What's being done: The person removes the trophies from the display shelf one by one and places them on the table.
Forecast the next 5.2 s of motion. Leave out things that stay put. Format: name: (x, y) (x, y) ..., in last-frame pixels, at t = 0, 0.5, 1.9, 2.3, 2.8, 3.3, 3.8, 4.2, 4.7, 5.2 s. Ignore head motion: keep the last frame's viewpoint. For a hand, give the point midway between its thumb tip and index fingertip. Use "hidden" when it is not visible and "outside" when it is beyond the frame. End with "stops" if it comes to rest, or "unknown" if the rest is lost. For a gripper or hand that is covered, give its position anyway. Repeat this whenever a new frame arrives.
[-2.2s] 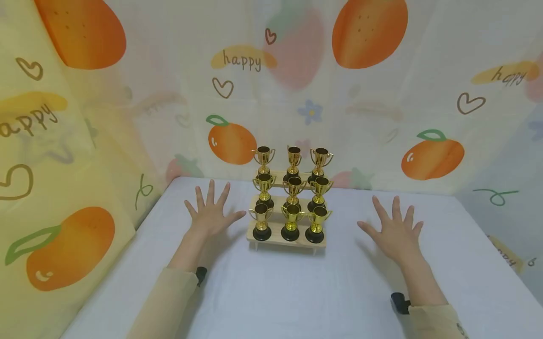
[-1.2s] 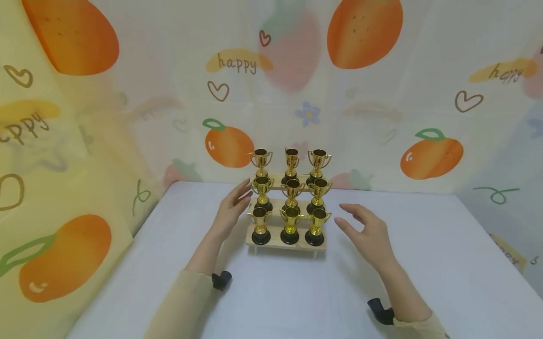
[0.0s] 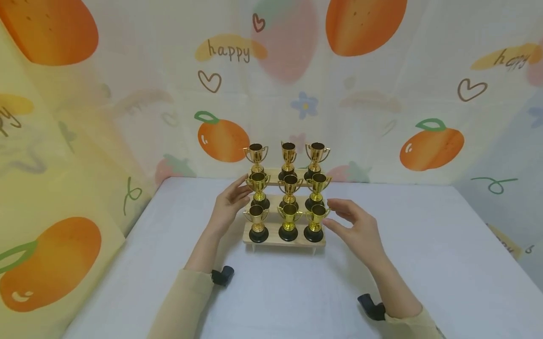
small gold trophy with black base: (316, 224) (315, 223) (320, 223) (329, 224) (343, 217) (343, 201) (335, 196) stops
right hand: (319, 211) (312, 211) (315, 213) (324, 212) (338, 206) (338, 189) (331, 186) (330, 188) stops

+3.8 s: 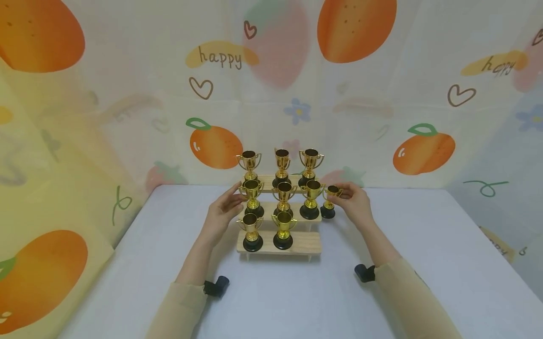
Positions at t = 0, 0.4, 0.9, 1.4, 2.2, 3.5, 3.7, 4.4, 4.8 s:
right hand: (326, 191) (325, 193) (325, 194) (324, 195) (324, 195) (336, 201) (323, 206) (283, 220) (278, 219)

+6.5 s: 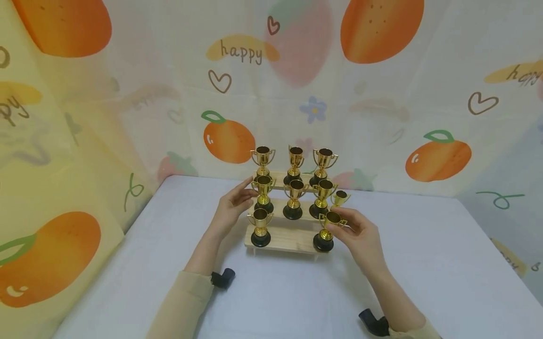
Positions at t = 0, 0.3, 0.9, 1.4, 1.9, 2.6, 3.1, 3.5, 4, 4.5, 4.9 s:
small gold trophy with black base: (327, 232) (335, 231) (352, 222) (362, 217) (363, 212) stops
right hand: (323, 217) (332, 217) (350, 209) (358, 203) (360, 198) stops

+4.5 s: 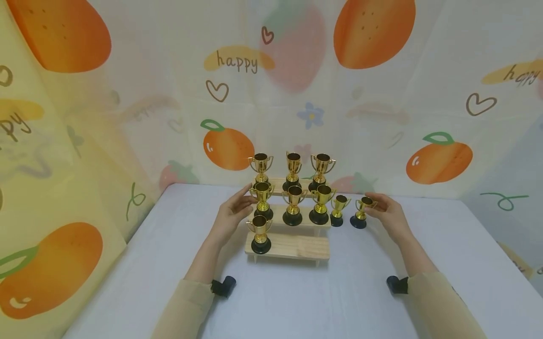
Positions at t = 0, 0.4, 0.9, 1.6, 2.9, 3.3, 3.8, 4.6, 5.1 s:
right hand: (359, 200) (362, 199) (375, 178) (331, 195) (260, 223) (257, 223) (254, 225) (256, 226) (266, 224)

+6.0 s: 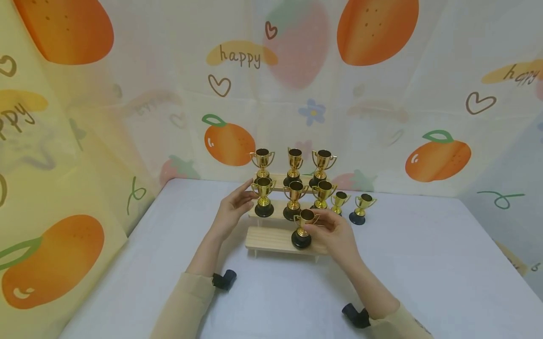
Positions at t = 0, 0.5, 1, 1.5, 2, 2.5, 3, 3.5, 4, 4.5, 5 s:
small gold trophy with black base: (304, 229) (323, 230) (350, 226) (375, 216) (386, 213) stops
right hand: (301, 220) (321, 221) (348, 217) (373, 208) (384, 206) (385, 203) (382, 203) (383, 204) (383, 206) (386, 203) (402, 187)

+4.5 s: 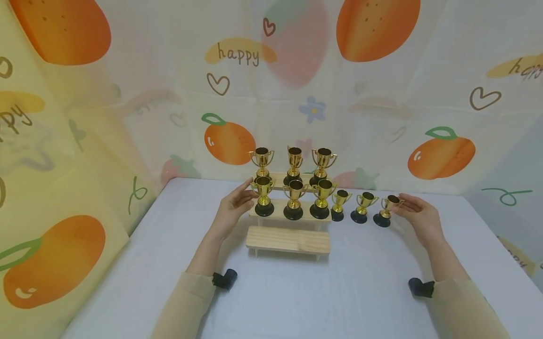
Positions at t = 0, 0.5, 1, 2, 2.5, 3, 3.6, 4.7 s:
small gold trophy with black base: (322, 199) (322, 199) (322, 199) (322, 199) (321, 200) (322, 199) (321, 199) (335, 201)
right hand: (388, 201) (404, 185) (381, 178) (329, 182) (320, 186) (319, 187) (318, 187) (330, 190)

